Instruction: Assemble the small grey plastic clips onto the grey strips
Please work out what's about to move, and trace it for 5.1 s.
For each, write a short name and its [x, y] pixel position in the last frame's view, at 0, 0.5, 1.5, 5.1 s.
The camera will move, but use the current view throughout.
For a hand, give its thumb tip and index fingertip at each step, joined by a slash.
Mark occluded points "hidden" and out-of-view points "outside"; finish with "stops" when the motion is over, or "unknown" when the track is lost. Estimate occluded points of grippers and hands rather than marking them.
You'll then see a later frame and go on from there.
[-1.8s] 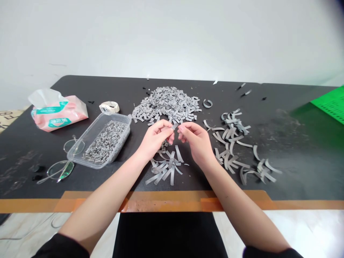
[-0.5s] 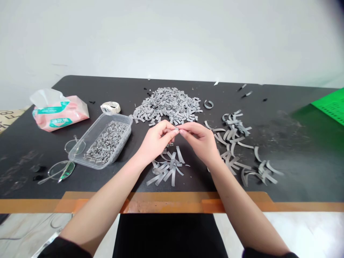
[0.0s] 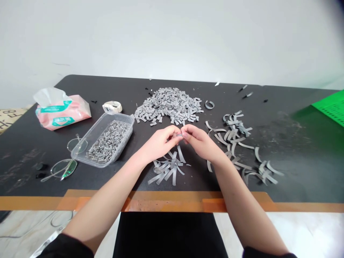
left hand: [180, 138]/[178, 141] [176, 140]/[172, 143] [181, 135]/[171, 137] [160, 121]/[157, 117]
right hand: [181, 134]/[183, 139] [181, 136]/[179, 139] [177, 133]/[176, 135] unknown

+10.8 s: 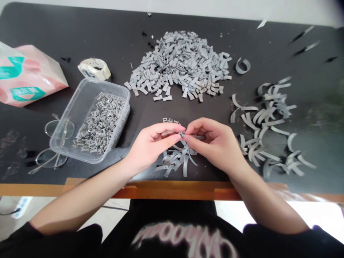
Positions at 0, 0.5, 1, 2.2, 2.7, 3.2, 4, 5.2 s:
grey strip: [183, 135] [182, 134] [187, 135] [191, 135] [183, 138] [179, 140] [177, 138] [183, 143]
small grey plastic clip: [181, 134] [179, 131] [180, 133] [184, 136] [182, 138] [184, 140] [182, 137] [184, 143]
left hand: [184, 137]/[186, 130] [180, 135]/[180, 126] [183, 134]/[181, 130] [188, 142]/[185, 136] [186, 141]/[185, 136] [183, 144]/[187, 140] [182, 143]/[183, 138] [185, 150]/[189, 142]
right hand: [182, 140]/[186, 137] [185, 134]/[180, 134] [189, 132]/[181, 132] [191, 139]/[190, 133] [188, 141]/[187, 143] [183, 151]/[187, 145] [180, 142]/[185, 135] [179, 152]/[179, 147]

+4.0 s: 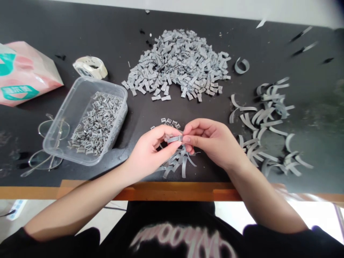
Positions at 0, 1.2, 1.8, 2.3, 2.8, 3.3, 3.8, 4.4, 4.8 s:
grey strip: [175, 139] [181, 144] [180, 137] [180, 134] [179, 138] [179, 138] [178, 141] stops
left hand: [181, 144]/[182, 139] [183, 151]/[187, 144] [181, 138]/[181, 135] [186, 142]/[179, 146] [185, 142]/[183, 141] [181, 139]/[181, 141] [180, 140]/[184, 144] [183, 142]/[185, 143] [182, 141]/[182, 144]
right hand: [179, 144]/[183, 136] [177, 154]/[177, 148] [187, 145]/[185, 137] [177, 145]/[182, 134] [182, 143]/[183, 136] [181, 140]/[182, 136] [180, 144]/[180, 137] [180, 144]/[180, 140] [183, 141]/[182, 137]

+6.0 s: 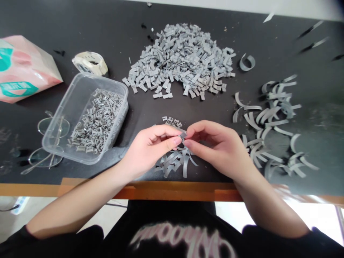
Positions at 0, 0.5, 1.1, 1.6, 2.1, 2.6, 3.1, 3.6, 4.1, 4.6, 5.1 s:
grey strip: [183, 135] [182, 137] [184, 134] [180, 136] [179, 135] [183, 139] [183, 139] [181, 151] [182, 145] [183, 144] [184, 137]
small grey plastic clip: [183, 136] [181, 138] [184, 134] [180, 136] [179, 135] [183, 139] [183, 139] [181, 151] [182, 145] [183, 144] [184, 138]
left hand: [189, 141]/[185, 141] [186, 145]/[174, 141] [179, 140]/[189, 129] [181, 136]/[181, 141] [180, 138]/[182, 141] [176, 140]/[184, 140] [178, 145]/[182, 142] [185, 152]/[184, 159] [183, 146]/[179, 145] [183, 147]/[177, 156] [180, 142]/[180, 144]
right hand: [182, 143]/[185, 141] [178, 142]/[182, 139] [180, 142]/[190, 131] [183, 139]/[181, 136] [179, 143]/[178, 146] [179, 146]/[186, 144] [177, 145]/[189, 139] [194, 130]/[192, 137] [184, 144]/[186, 148] [182, 143]/[186, 147] [187, 138]/[190, 141]

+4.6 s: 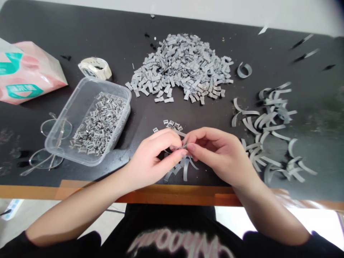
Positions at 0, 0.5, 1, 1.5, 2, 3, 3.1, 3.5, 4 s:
grey strip: [184, 146] [186, 140] [183, 142] [180, 140] hidden hidden hidden hidden hidden
small grey plastic clip: [184, 146] [185, 141] [184, 142] [180, 140] hidden hidden hidden hidden hidden
grey strip: [181, 133] [181, 133] [181, 133] [181, 133] [181, 133] [191, 128] [187, 130] [184, 133] [183, 141]
small grey plastic clip: hidden hidden hidden hidden hidden hidden [167, 131] [174, 132] [179, 134]
left hand: [185, 150]/[179, 158] [181, 145]/[181, 146] [183, 145]/[187, 138] [179, 140]/[175, 147] [165, 127]/[167, 119] [167, 132]/[167, 131] [167, 133]/[167, 131] [172, 132]/[172, 135] [177, 139]/[178, 136]
right hand: [184, 146]/[188, 149] [188, 141]/[191, 144] [189, 143]/[197, 138] [182, 141]/[179, 141] [205, 84]/[196, 79] [188, 126]/[183, 119] [187, 128]/[181, 123] [181, 137]/[182, 131] [178, 140]/[182, 142]

